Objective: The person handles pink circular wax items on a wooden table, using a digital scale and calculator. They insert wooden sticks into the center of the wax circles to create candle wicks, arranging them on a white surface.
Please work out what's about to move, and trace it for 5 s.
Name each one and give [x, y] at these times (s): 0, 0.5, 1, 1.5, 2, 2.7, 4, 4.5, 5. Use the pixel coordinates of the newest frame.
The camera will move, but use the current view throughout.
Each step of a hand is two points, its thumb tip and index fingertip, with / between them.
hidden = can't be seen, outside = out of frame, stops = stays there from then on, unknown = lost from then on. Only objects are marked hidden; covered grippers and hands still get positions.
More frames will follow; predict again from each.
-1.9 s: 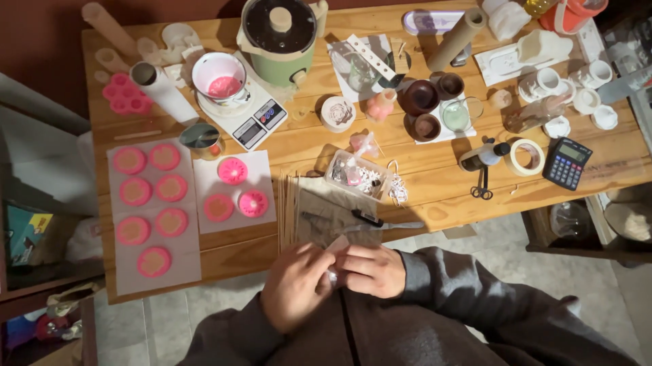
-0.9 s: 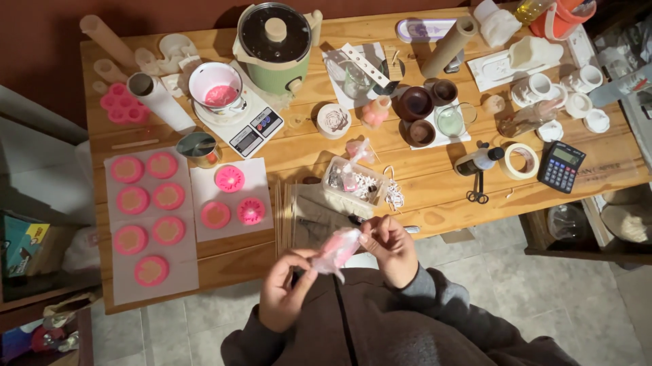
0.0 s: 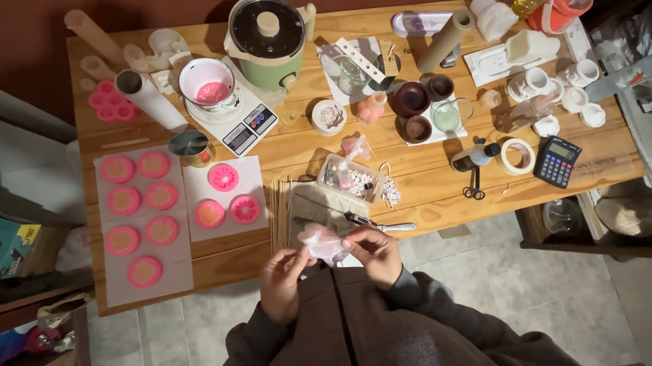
small clear plastic bag: [323, 244] [323, 249] [322, 246] [316, 242] [320, 243] [316, 247] hidden hidden [308, 259]
ridged pink wax chunk: [325, 247] [322, 249] [320, 252] [321, 249] [323, 251] [318, 251] [221, 67] [220, 71] [196, 93]
left hand: [305, 256]/[307, 255] [320, 257]/[311, 247] [304, 252]/[304, 226] [294, 250]/[288, 234] [324, 237]/[322, 219] [301, 223]/[303, 220] unknown
right hand: [345, 246]/[346, 244] [333, 249]/[337, 249] [341, 247]/[347, 224] [340, 254]/[334, 235] [329, 258]/[332, 229] [320, 258]/[319, 242] [225, 58]/[232, 53] [216, 66]/[232, 52] [284, 70]/[282, 65]

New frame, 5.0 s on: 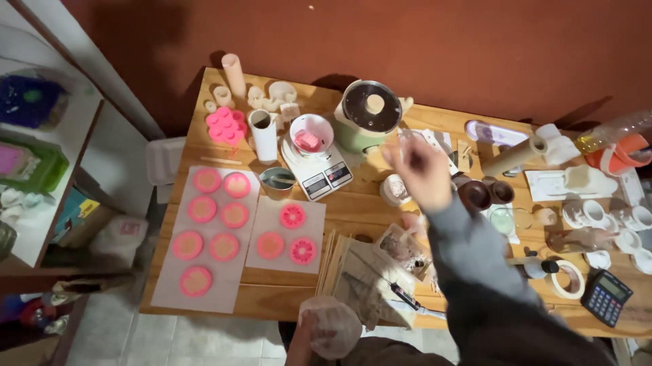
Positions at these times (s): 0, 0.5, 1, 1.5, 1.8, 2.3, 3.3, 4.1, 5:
small clear plastic bag: [331, 325] [341, 322] [356, 328] [354, 344] [355, 345] [357, 335] [363, 356] [373, 315] [353, 333]
left hand: [313, 316]/[321, 316] [315, 314]/[331, 309] [349, 341]/[326, 298] [344, 343]/[338, 324] [341, 343]/[334, 334] [345, 339]/[326, 316] [367, 353]/[381, 338] [357, 349]/[352, 359] [336, 322]/[352, 335]
right hand: [387, 158]/[387, 154] [366, 340]/[370, 308] [382, 338]/[375, 319] [383, 342]/[374, 316] [380, 341]/[374, 319] [382, 332]/[377, 310] [392, 340]/[385, 325] [412, 337]/[395, 312] [368, 354]/[366, 346]

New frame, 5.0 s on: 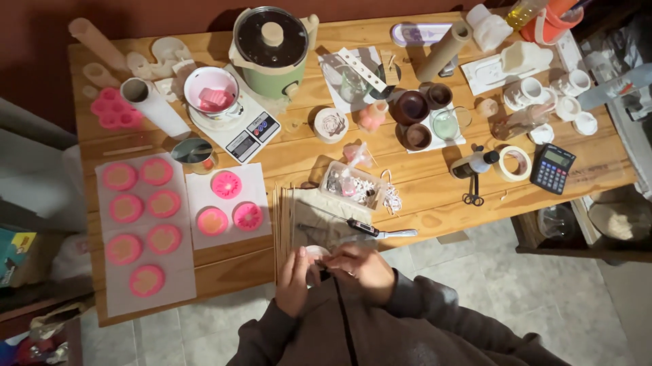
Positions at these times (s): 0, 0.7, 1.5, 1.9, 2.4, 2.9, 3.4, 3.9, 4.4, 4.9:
small clear plastic bag: [317, 258] [324, 272] [335, 270] [339, 269] [337, 262] [382, 206] [379, 205] [376, 204] stops
small clear plastic bag: [358, 155] [358, 155] [358, 155] [358, 155] [358, 155] [358, 155] [360, 154] [330, 248] [315, 262] [311, 263]
small pink wax piece: [350, 151] [350, 151] [350, 151] [350, 151] [350, 151] [350, 151] [356, 153] [338, 195] [307, 274] [317, 266]
left hand: [300, 253]/[319, 261] [318, 264]/[319, 285] [331, 276]/[325, 270] [335, 284]/[331, 270] [336, 269]/[325, 259] [331, 266]/[316, 241] [309, 268]/[301, 252] [330, 250]/[334, 234] [296, 264]/[294, 256] [296, 277]/[294, 259]
right hand: [332, 273]/[330, 266] [336, 275]/[335, 274] [345, 266]/[336, 264] [344, 272]/[349, 270] [339, 264]/[350, 268] [377, 213]/[378, 206] [362, 164]/[367, 158] [345, 239]/[332, 234] [344, 254]/[334, 238] [337, 242]/[341, 235]

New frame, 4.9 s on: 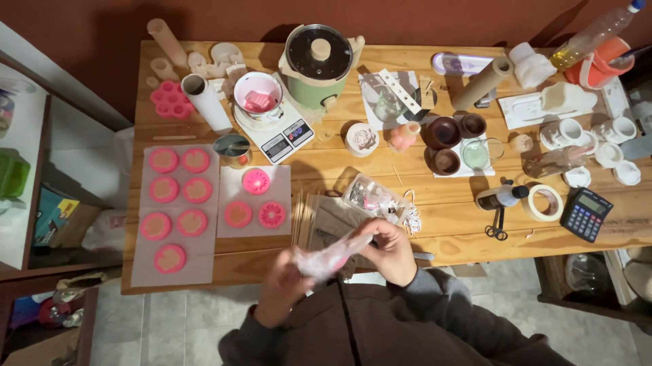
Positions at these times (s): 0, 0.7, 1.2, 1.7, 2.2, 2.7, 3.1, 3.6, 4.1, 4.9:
small clear plastic bag: [329, 258] [322, 250] [323, 246] [325, 238] [334, 287] [331, 277] [333, 271] [328, 269] [320, 264] [302, 276]
small pink wax piece: [335, 261] hidden hidden [330, 240] [331, 288] [329, 277] [333, 268] [328, 268] [322, 266] hidden
left hand: [309, 276]/[309, 259] [304, 259]/[297, 257] [316, 265]/[304, 252] [331, 262]/[335, 248] [296, 284]/[300, 250] [315, 265]/[324, 254] [316, 265]/[324, 254] [312, 269]/[313, 245] [308, 261]/[307, 244] unknown
right hand: [353, 247]/[359, 240] [351, 250]/[348, 246] [348, 247]/[348, 242] [349, 251]/[354, 243] [356, 273]/[346, 252] [341, 275]/[333, 256] [336, 259]/[332, 239] [328, 266]/[331, 261] [321, 271]/[325, 264] [278, 74]/[282, 76]

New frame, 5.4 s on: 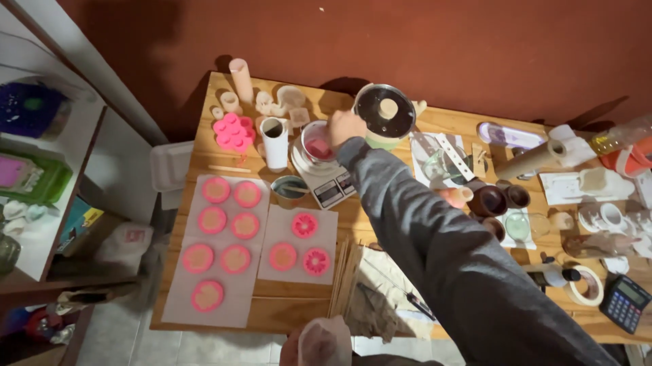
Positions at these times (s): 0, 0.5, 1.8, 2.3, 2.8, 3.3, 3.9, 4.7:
small clear plastic bag: [436, 278] [436, 278] [436, 278] [436, 278] [436, 280] [472, 287] hidden hidden
small clear plastic bag: [324, 343] [332, 328] [388, 337] [374, 340] [374, 346] [380, 329] [399, 330] outside
left hand: [312, 337]/[316, 337] [331, 327]/[325, 304] [347, 329]/[347, 318] [355, 359]/[362, 355] [358, 365]/[360, 343] [368, 345]/[368, 313] [393, 363]/[402, 318] outside
right hand: [332, 127]/[336, 127] [370, 319]/[370, 291] [385, 355]/[388, 339] [421, 309]/[431, 296] [423, 282]/[428, 273] [449, 286]/[454, 278] [407, 317]/[408, 308] outside

